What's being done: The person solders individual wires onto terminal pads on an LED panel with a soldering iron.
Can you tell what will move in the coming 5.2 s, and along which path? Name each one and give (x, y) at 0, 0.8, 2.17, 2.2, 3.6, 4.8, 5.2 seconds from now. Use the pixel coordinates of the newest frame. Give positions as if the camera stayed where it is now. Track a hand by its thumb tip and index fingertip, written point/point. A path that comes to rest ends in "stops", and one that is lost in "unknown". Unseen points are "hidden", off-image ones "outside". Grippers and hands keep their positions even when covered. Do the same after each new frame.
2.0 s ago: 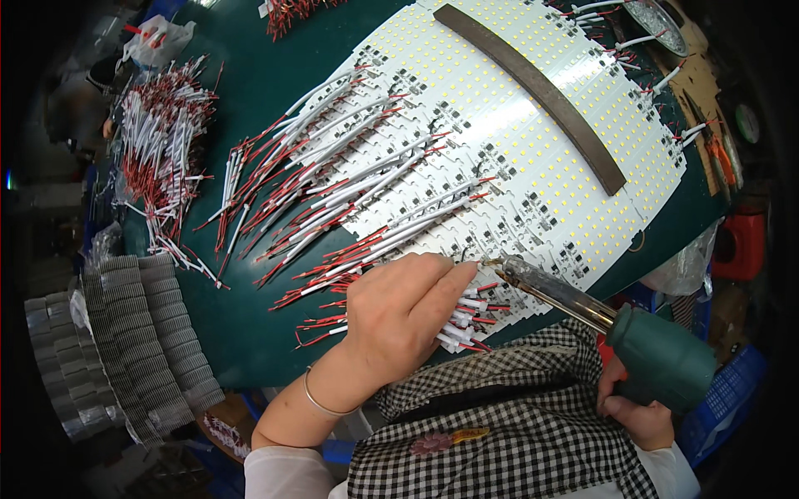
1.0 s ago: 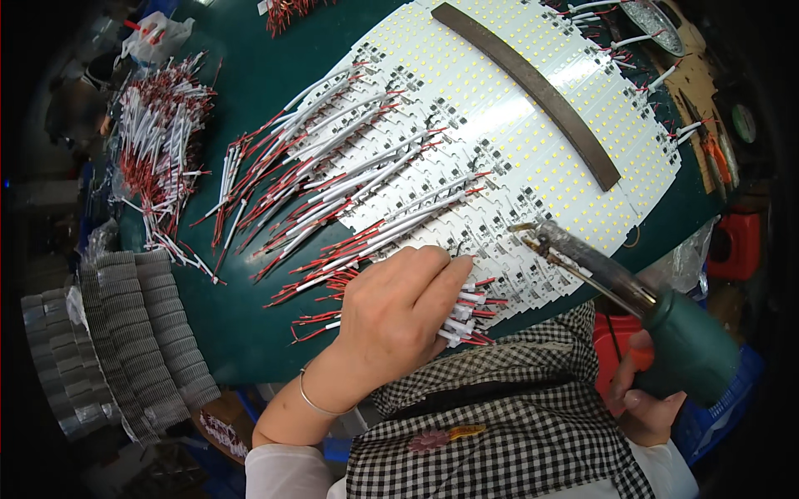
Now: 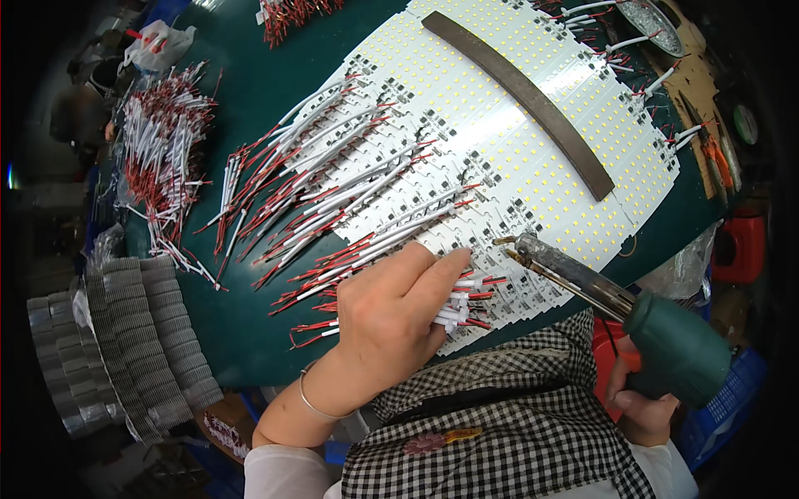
green soldering iron gun: (643, 318) (629, 316) (628, 315) (634, 311) (609, 351) (673, 309) (661, 314)
small bundle of red and white wires: (431, 306) (432, 314) (433, 314) (434, 314) (435, 325) (431, 305) (441, 309)
left hand: (433, 302)/(464, 253) (441, 293)/(463, 260) (444, 289)/(462, 255) (444, 288)/(461, 255) (451, 294)/(466, 263) (436, 296)/(474, 245) (443, 285)/(471, 245)
right hand: (620, 400)/(636, 331) (599, 401)/(612, 338) (605, 385)/(616, 329) (599, 396)/(617, 329) (595, 405)/(597, 360) (637, 389)/(651, 322) (625, 395)/(641, 328)

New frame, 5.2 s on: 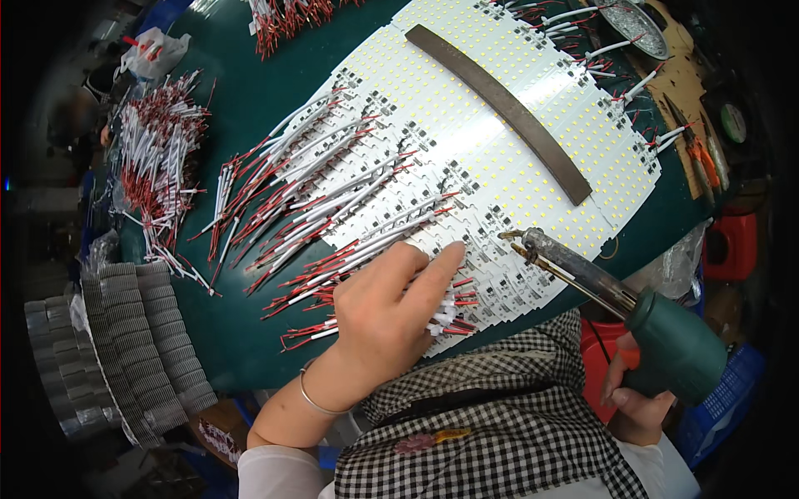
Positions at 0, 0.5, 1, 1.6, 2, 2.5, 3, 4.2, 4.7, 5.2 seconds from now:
green soldering iron gun: (645, 314) (621, 316) (605, 313) (632, 315) (621, 331) (597, 346) (682, 323) (630, 317) (631, 317) (615, 318)
small bundle of red and white wires: (424, 312) (422, 310) (426, 310) (425, 308) (424, 306) (428, 310) (427, 317) (445, 306) stops
left hand: (426, 289)/(452, 250) (430, 299)/(455, 256) (436, 295)/(459, 254) (434, 293)/(457, 252) (430, 291)/(460, 263) (438, 292)/(464, 265) (434, 299)/(464, 264) (442, 285)/(473, 248) (453, 280)/(474, 246) (453, 277)/(471, 246)
right hand: (611, 394)/(627, 329) (593, 396)/(607, 340) (580, 387)/(598, 332) (600, 395)/(618, 328) (592, 405)/(612, 352) (586, 392)/(594, 360) (624, 388)/(669, 335) (598, 399)/(621, 335) (604, 398)/(620, 335) (598, 387)/(618, 326)

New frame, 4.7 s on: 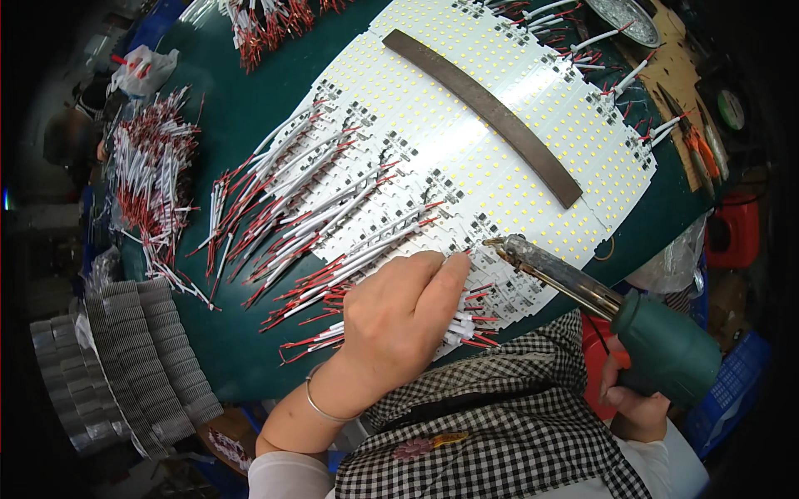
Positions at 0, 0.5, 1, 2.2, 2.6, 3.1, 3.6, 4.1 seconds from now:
green soldering iron gun: (630, 317) (614, 317) (647, 303) (608, 338) (629, 335) (694, 326) (664, 312) (655, 304)
small bundle of red and white wires: (437, 318) (435, 318) (435, 319) (437, 322) (434, 321) (414, 325) (432, 306) (447, 296)
right hand: (604, 400)/(620, 335) (598, 388)/(618, 326) (609, 394)/(620, 328) (591, 398)/(594, 356) (587, 405)/(603, 360) (619, 409)/(655, 347) (626, 395)/(642, 326) (621, 390)/(631, 325)

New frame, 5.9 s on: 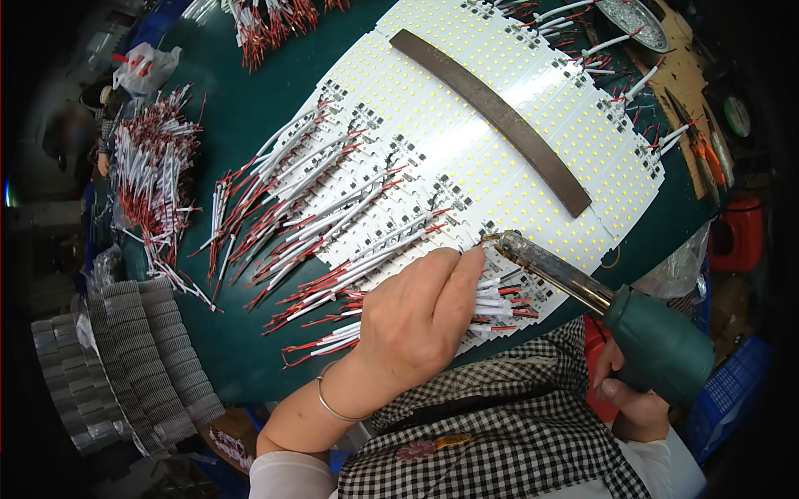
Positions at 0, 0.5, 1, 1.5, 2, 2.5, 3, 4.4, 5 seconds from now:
green soldering iron gun: (623, 312) (653, 303) (634, 333) (621, 335) (666, 310) (682, 353) (580, 353) (551, 351) (571, 365)
small bundle of red and white wires: (462, 307) (462, 304) (451, 312) (459, 312) (461, 314) (378, 383) (380, 370) stops
left hand: (462, 280)/(475, 247) (459, 282)/(476, 248) (456, 288)/(483, 260) (467, 287)/(483, 258) (465, 289)/(483, 261) (388, 369)/(394, 354) (389, 358)/(400, 341) (394, 355)/(404, 336) (394, 351)/(406, 337)
right hand: (609, 377)/(623, 319) (621, 388)/(626, 328) (603, 411)/(624, 349) (594, 395)/(607, 359) (628, 395)/(645, 322) (622, 435)/(657, 369) (555, 420)/(570, 363) (542, 414)/(547, 372) (551, 429)/(560, 379)

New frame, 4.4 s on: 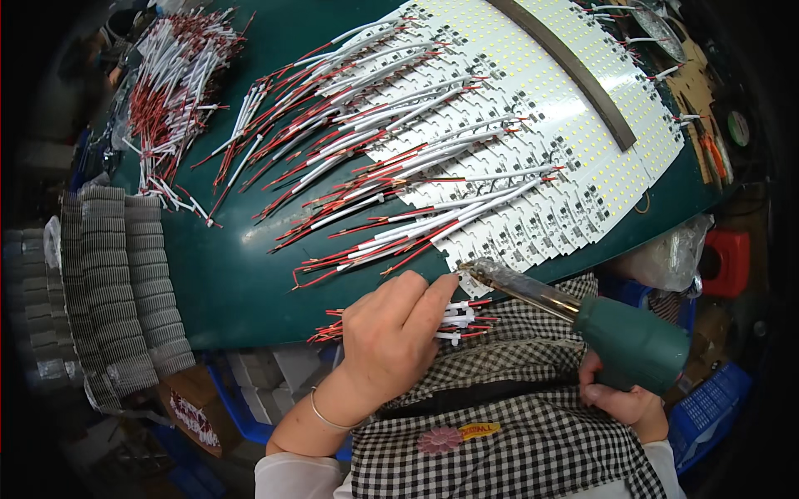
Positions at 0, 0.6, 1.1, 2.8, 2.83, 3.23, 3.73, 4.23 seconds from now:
green soldering iron gun: (592, 319) (612, 334) (591, 340) (639, 329) (638, 328) (625, 324) (602, 321) (636, 301)
right hand: (582, 394)/(587, 344) (593, 411)/(600, 352) (578, 405)/(577, 387) (608, 402)/(631, 344) (607, 401)/(630, 344) (601, 401)/(616, 338) (581, 391)/(586, 358) (601, 389)/(610, 333)

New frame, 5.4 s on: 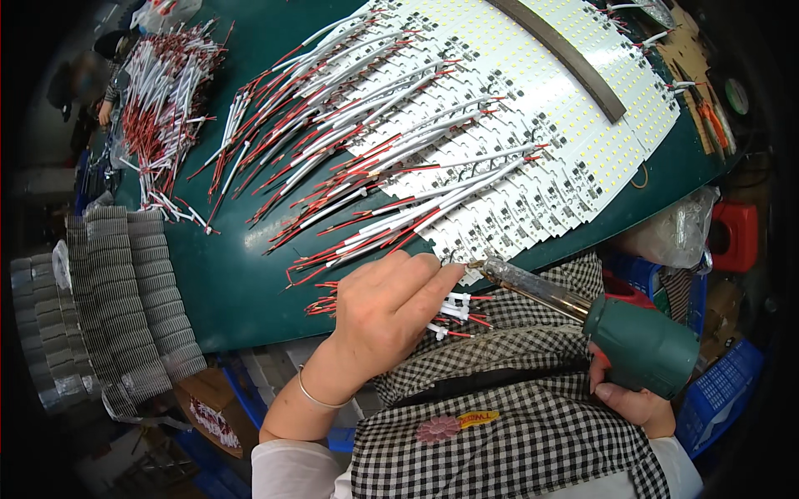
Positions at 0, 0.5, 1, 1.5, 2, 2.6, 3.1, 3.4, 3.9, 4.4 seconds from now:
green soldering iron gun: (599, 321) (634, 306) (667, 288) (646, 290) (632, 294) (610, 302) (636, 290) (642, 289) (617, 314) (600, 329)
small bundle of red and white wires: (407, 307) (407, 308) (388, 316) (405, 302) (404, 308) (405, 310) (407, 309) (407, 305) (407, 311) (406, 312)
left hand: (438, 293)/(453, 270) (440, 292)/(455, 268) (415, 282)/(442, 256) (413, 288)/(458, 243) (421, 294)/(460, 252) (421, 302)/(463, 251) (425, 302)/(461, 254) (419, 300)/(463, 250) (436, 290)/(466, 258) (440, 289)/(465, 255)
right hand: (588, 392)/(588, 368) (606, 394)/(617, 332) (636, 372)/(642, 307) (624, 380)/(630, 308) (616, 386)/(624, 319) (594, 381)/(606, 320) (609, 377)/(610, 320) (622, 374)/(628, 309) (600, 388)/(602, 350) (599, 384)/(598, 349)

